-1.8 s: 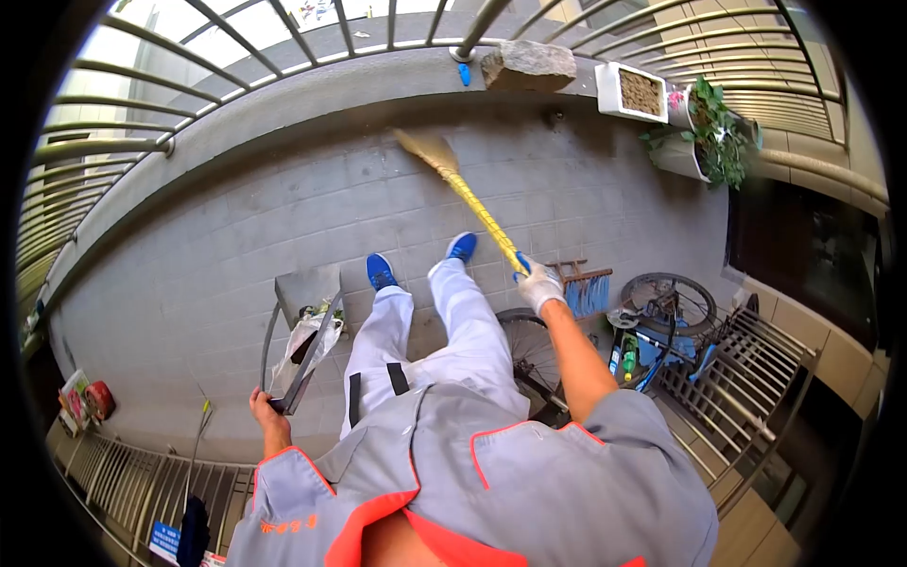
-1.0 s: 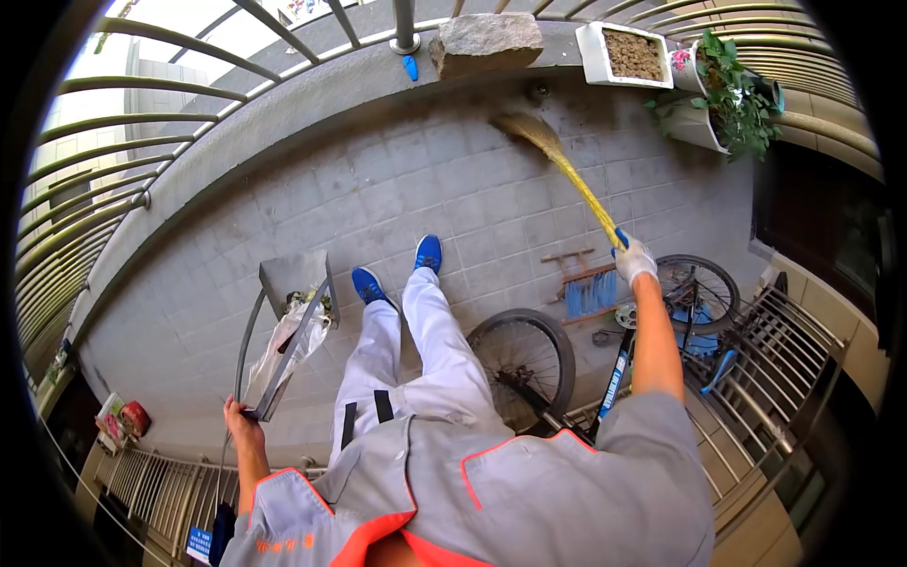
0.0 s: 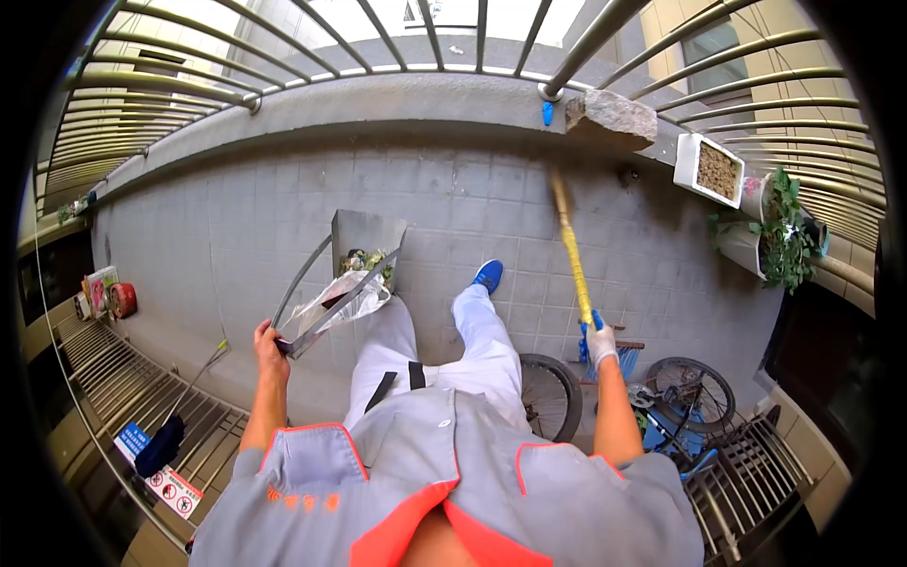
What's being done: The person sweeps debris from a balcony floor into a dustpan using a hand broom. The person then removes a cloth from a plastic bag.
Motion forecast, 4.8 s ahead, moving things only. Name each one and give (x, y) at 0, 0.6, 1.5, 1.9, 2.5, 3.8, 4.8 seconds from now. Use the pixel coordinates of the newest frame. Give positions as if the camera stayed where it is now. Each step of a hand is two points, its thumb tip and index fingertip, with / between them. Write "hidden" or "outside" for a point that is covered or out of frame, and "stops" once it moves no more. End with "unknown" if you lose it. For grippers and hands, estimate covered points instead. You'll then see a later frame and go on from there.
straw broom with yellow handle: (570, 244) (359, 222) (435, 189) (322, 193) (277, 218) (267, 221) (279, 232)
long-handled metal dustpan: (363, 255) (291, 287) (261, 281) (255, 271) (237, 274) (235, 291) (233, 276)
white plastic bag: (337, 305) (278, 328) (254, 320) (250, 315) (232, 315) (231, 328) (228, 315)
left hand: (275, 331)/(269, 318) (240, 356)/(236, 345) (212, 357)/(209, 351) (207, 351)/(205, 345) (208, 346)/(206, 338) (209, 357)/(207, 350) (201, 341)/(198, 331)
right hand: (583, 323)/(590, 308) (375, 278)/(386, 265) (439, 235)/(441, 233) (348, 245)/(354, 233) (302, 295)/(317, 283) (281, 260)/(289, 253) (297, 290)/(306, 278)

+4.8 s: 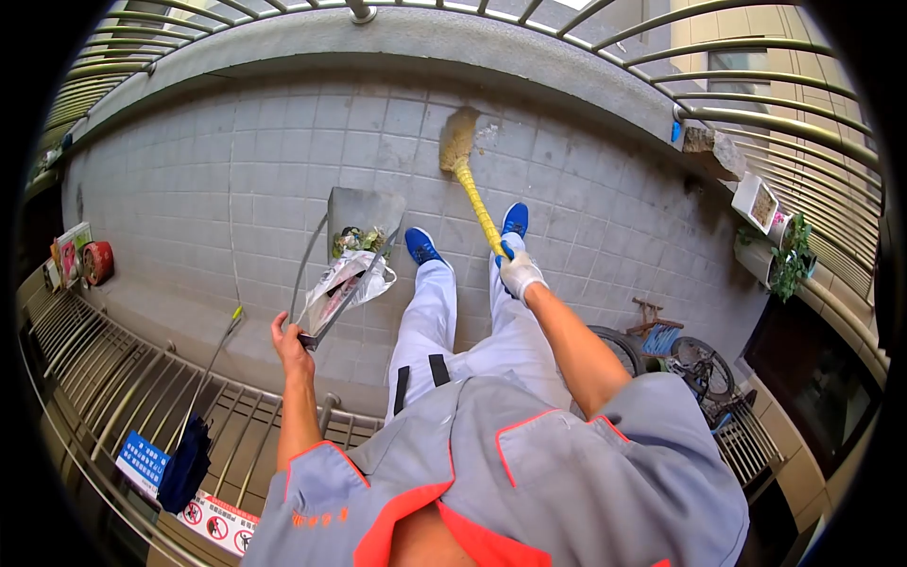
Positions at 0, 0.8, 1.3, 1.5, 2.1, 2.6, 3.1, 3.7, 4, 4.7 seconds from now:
straw broom with yellow handle: (468, 181) (454, 189) (457, 147) (493, 153) (519, 162) (513, 154) (554, 155) (562, 153) (548, 161) (525, 190)
long-handled metal dustpan: (361, 230) (379, 223) (403, 203) (415, 188) (444, 165) (454, 160) (447, 159) (457, 164) stops
white plastic bag: (347, 286) (361, 281) (384, 240) (396, 214) (429, 188) (434, 179) (435, 172) (459, 160) (466, 152) (437, 148)
left hand: (298, 328)/(285, 311) (312, 318)/(300, 302) (356, 255)/(343, 240) (377, 230)/(365, 216) (412, 180)/(400, 168) (417, 166)/(406, 159) (413, 167)/(402, 160) (441, 141)/(427, 136) (441, 136)/(428, 131) (418, 161)/(410, 155)
right hand: (501, 259)/(503, 245) (504, 256)/(503, 240) (509, 198)/(508, 185) (529, 207)/(527, 198) (567, 224)/(562, 213) (560, 214)/(555, 206) (644, 247)/(639, 219) (630, 225)/(622, 203) (592, 233)/(589, 217) (587, 265)/(580, 245)

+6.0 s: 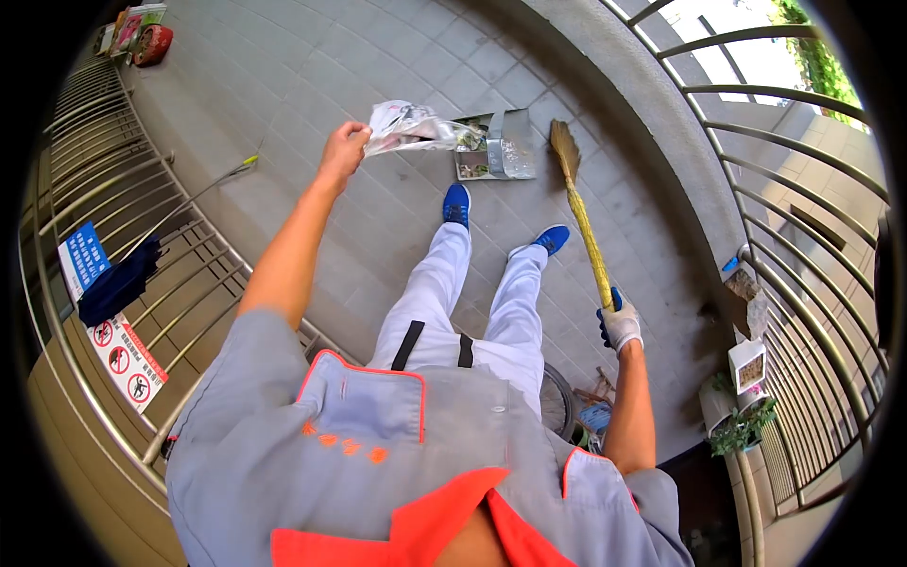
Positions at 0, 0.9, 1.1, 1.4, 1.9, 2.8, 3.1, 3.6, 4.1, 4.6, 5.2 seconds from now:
straw broom with yellow handle: (580, 213) (613, 214) (620, 220) (627, 207) (585, 208) (579, 204) (516, 193) (601, 302) (491, 231) (530, 201) (511, 211)
long-handled metal dustpan: (496, 146) (530, 147) (536, 151) (529, 154) (522, 148) (483, 145) (466, 146) (452, 150) (449, 159) (431, 167) (413, 164)
white plastic bag: (414, 130) (492, 186) (505, 187) (493, 187) (483, 175) (447, 178) (430, 181) (421, 183) (414, 187) (399, 196) (389, 200)
left hand: (370, 131)/(370, 135) (495, 164)/(487, 162) (499, 170)/(489, 173) (495, 163)/(487, 166) (496, 147)/(488, 150) (454, 157)/(439, 163) (434, 156)/(422, 164) (402, 153)/(385, 170) (417, 154)/(399, 165) (391, 158)/(384, 174) (383, 165)/(371, 183)
right hand: (602, 313)/(612, 288) (619, 314)/(631, 293) (624, 320)/(636, 300) (627, 299)/(637, 280) (598, 306)/(607, 285) (596, 318)/(608, 293) (558, 284)/(559, 264) (572, 363)/(581, 352) (501, 320)/(507, 302) (545, 294)/(556, 274) (534, 326)/(548, 299)

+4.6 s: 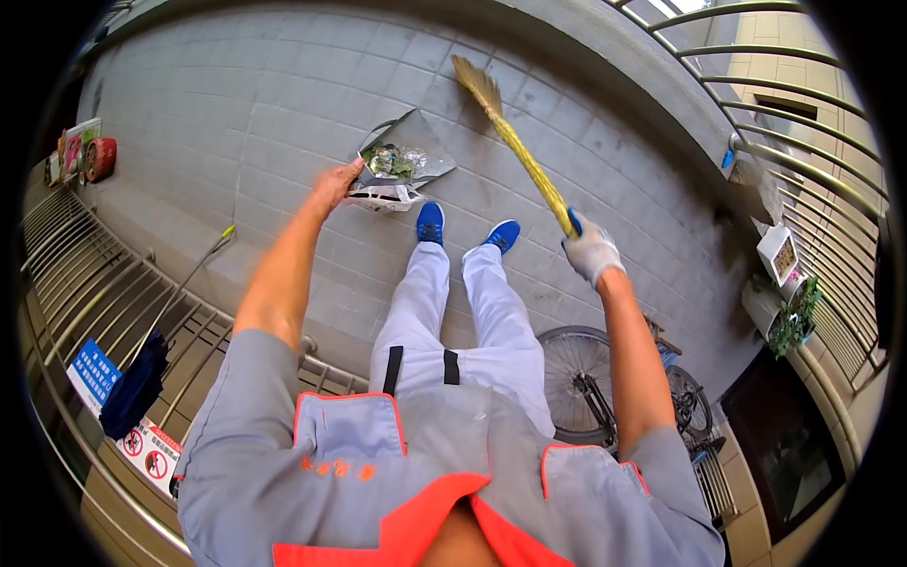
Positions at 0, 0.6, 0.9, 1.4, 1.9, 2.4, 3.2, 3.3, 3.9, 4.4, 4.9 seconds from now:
straw broom with yellow handle: (517, 149) (503, 162) (464, 162) (483, 198) (499, 244) (596, 310) (613, 324) (611, 330) (616, 341) (665, 369) (705, 377)
long-handled metal dustpan: (404, 155) (387, 156) (383, 162) (375, 172) (369, 185) (459, 163) (568, 206) (572, 210) (599, 210) (629, 229) (727, 278)
white plastic bag: (383, 197) (373, 203) (366, 207) (362, 217) (346, 219) (349, 259) (384, 238) (410, 228) (456, 245) (541, 235) (709, 260)
left hand: (361, 160)/(360, 182) (355, 168)/(349, 194) (350, 168)/(344, 194) (341, 197)/(339, 219) (317, 224)/(315, 235) (283, 284)/(280, 286) (370, 234)/(365, 239) (390, 240)/(383, 243) (473, 178)/(463, 182) (562, 175)/(552, 179) (722, 244)/(715, 235)
right hand: (569, 237)/(572, 213) (573, 271)/(576, 239) (527, 231)/(524, 212) (530, 290)/(534, 265) (547, 369)/(556, 338) (594, 403)/(599, 391) (590, 420)/(606, 399) (593, 421)/(606, 402) (584, 402)/(581, 395) (622, 411)/(618, 410) (667, 412)/(662, 413)

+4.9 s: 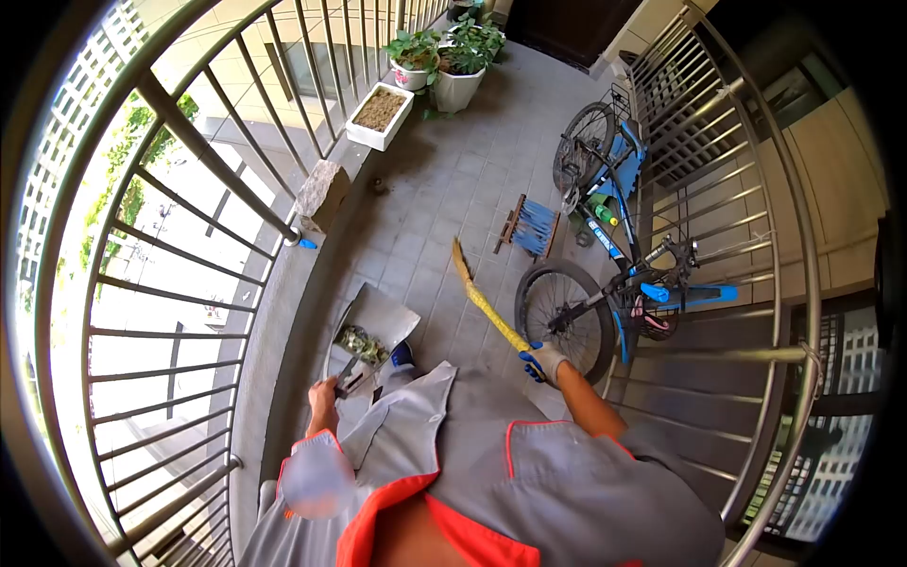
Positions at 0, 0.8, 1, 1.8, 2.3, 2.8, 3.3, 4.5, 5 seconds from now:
straw broom with yellow handle: (482, 302) (532, 142) (549, 110) (574, 44) (592, 38) (607, 47) (619, 47) (625, 63) (624, 58)
long-handled metal dustpan: (371, 329) (451, 173) (474, 147) (530, 81) (539, 64) (561, 59) (573, 60) (584, 89) (584, 89)
white plastic bag: (357, 380) (467, 137) (486, 109) (533, 37) (553, 26) (573, 23) (587, 28) (608, 58) (602, 54)
left hand: (338, 383)/(336, 386) (452, 107)/(449, 111) (474, 89)/(476, 93) (534, 32)/(538, 32) (549, 19)/(554, 18) (573, 15)/(572, 16) (587, 22)/(587, 22) (605, 53)/(605, 54) (604, 51)/(598, 52)
right hand: (519, 355)/(523, 355) (556, 183)/(556, 189) (570, 148)/(570, 155) (587, 59)/(586, 64) (601, 49)/(599, 53) (617, 54)/(615, 58) (638, 54)/(639, 57) (638, 67)/(637, 70) (639, 63)/(639, 65)

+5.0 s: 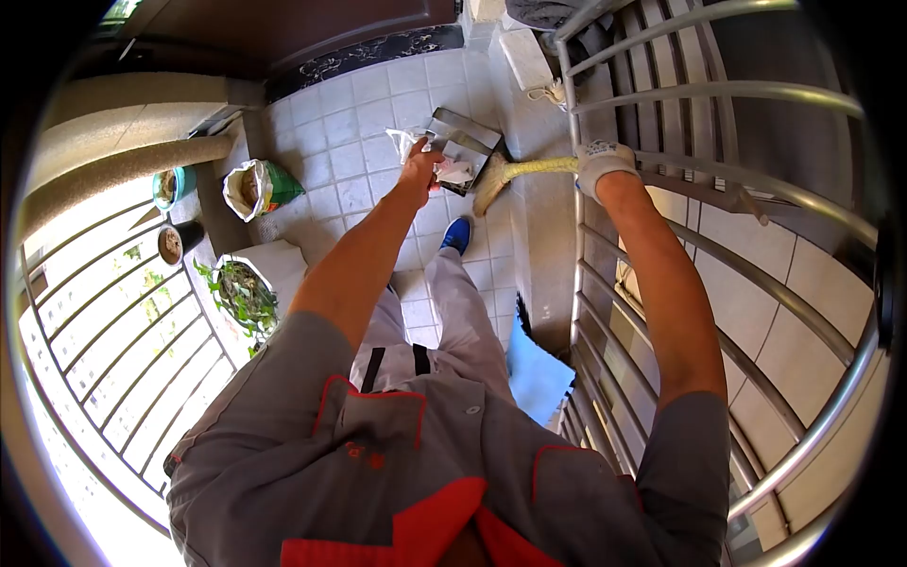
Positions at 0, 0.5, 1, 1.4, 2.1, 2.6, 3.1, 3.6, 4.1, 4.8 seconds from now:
straw broom with yellow handle: (522, 167) (516, 170) (520, 162) (517, 157) (521, 230) (499, 256) (525, 225) (435, 303) (311, 469) hidden
long-handled metal dustpan: (462, 147) (445, 158) stops
white plastic bag: (442, 164) (435, 171) (446, 196) (448, 231) (351, 294) (322, 303) (326, 330) (284, 409) (209, 511) (217, 481)
left hand: (440, 156)/(429, 139) (439, 196)/(427, 161) (480, 235)/(498, 213) (451, 294)/(470, 274) (356, 348)/(368, 327) (310, 352)/(315, 337) (305, 373)/(309, 357) (261, 423)/(258, 407) (183, 505)/(175, 490) (172, 537)/(162, 522)
right hand: (587, 176)/(587, 160) (593, 168)/(590, 159) (582, 148)/(580, 126) (585, 126)/(581, 119) (611, 272)/(618, 253) (585, 286)/(593, 272) (618, 232)/(621, 223) (491, 280)/(493, 256) (261, 447)/(254, 435) (225, 401)/(221, 386)

